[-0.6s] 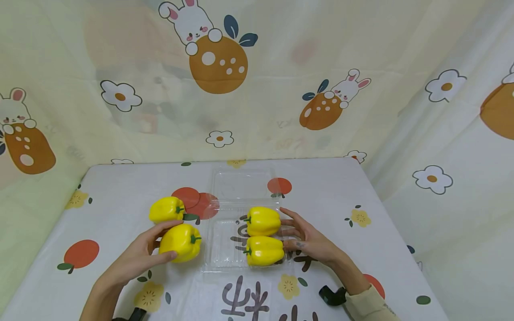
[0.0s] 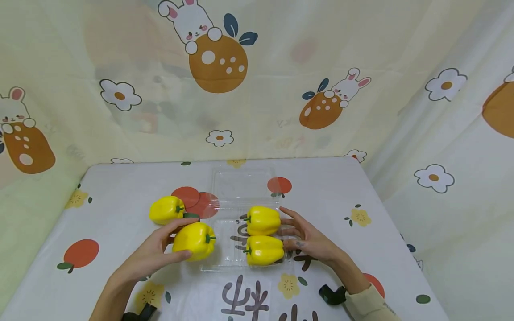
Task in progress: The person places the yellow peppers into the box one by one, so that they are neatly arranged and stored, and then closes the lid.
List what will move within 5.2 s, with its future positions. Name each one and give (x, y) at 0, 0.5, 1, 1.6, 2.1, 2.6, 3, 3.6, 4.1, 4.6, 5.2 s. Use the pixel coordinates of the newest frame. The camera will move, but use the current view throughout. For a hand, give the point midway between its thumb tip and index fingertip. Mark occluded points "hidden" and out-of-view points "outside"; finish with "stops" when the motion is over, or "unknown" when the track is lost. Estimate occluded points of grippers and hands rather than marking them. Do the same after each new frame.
yellow bell pepper: (194, 242) (206, 244) (214, 244) (222, 247) (224, 248) stops
left hand: (207, 232) (219, 234) (229, 235) (237, 239) (239, 241) (240, 243) (242, 245) (242, 245) (240, 238) (220, 218) (189, 203)

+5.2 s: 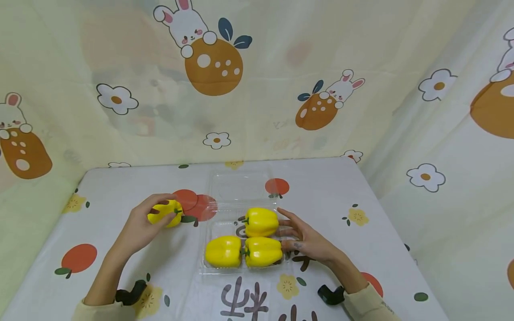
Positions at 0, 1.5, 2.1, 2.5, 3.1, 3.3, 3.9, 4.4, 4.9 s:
yellow bell pepper: (165, 214) (166, 213) (166, 214) (166, 213) (172, 212) (176, 212) (190, 213) (203, 213) (213, 215)
left hand: (187, 205) (180, 206) (180, 206) (181, 206) (185, 205) (189, 205) (204, 204) (217, 206) (227, 208)

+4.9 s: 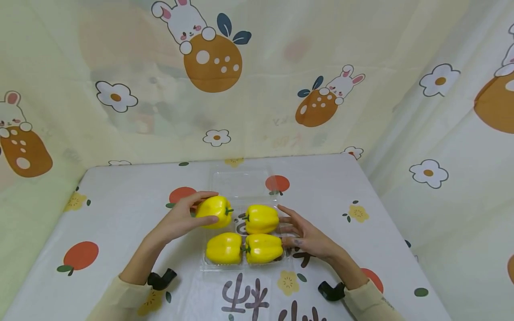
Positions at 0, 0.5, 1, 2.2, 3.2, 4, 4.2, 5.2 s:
yellow bell pepper: (214, 212) (220, 215) (222, 217) stops
left hand: (228, 205) (234, 208) (238, 209) (239, 215) stops

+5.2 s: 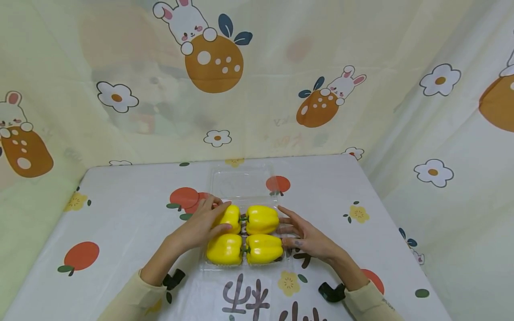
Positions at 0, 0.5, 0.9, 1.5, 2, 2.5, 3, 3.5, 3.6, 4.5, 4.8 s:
left hand: (241, 213) (241, 214) (241, 215) (241, 215) (241, 216) (241, 217) (241, 218) (242, 217) (242, 217) (233, 199) (217, 185)

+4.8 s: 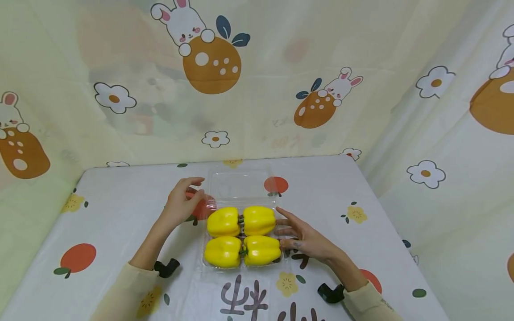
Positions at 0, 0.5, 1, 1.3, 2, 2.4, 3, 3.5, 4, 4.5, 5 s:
clear plastic box with hinged lid: (241, 221) (241, 221) (241, 221) (241, 222) (241, 221) (241, 219) (242, 217) (242, 216) (241, 217) (241, 224) (243, 232)
left hand: (215, 186) (209, 183) (214, 182) (216, 182) (216, 181) (215, 179) (215, 177) (213, 180) (212, 186) (209, 197) (207, 217)

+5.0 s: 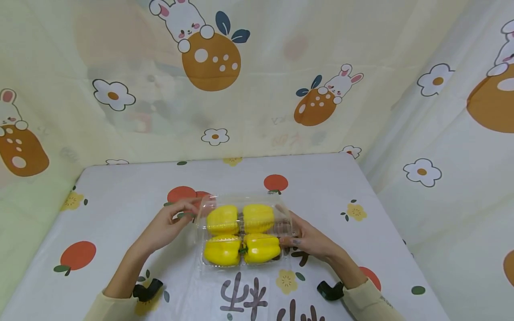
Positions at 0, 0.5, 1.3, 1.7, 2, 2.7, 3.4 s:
left hand: (207, 214) (208, 232) (210, 245) (211, 249) (210, 245) (210, 262) (210, 261)
right hand: (284, 220) (285, 220) (294, 231) (297, 259) stops

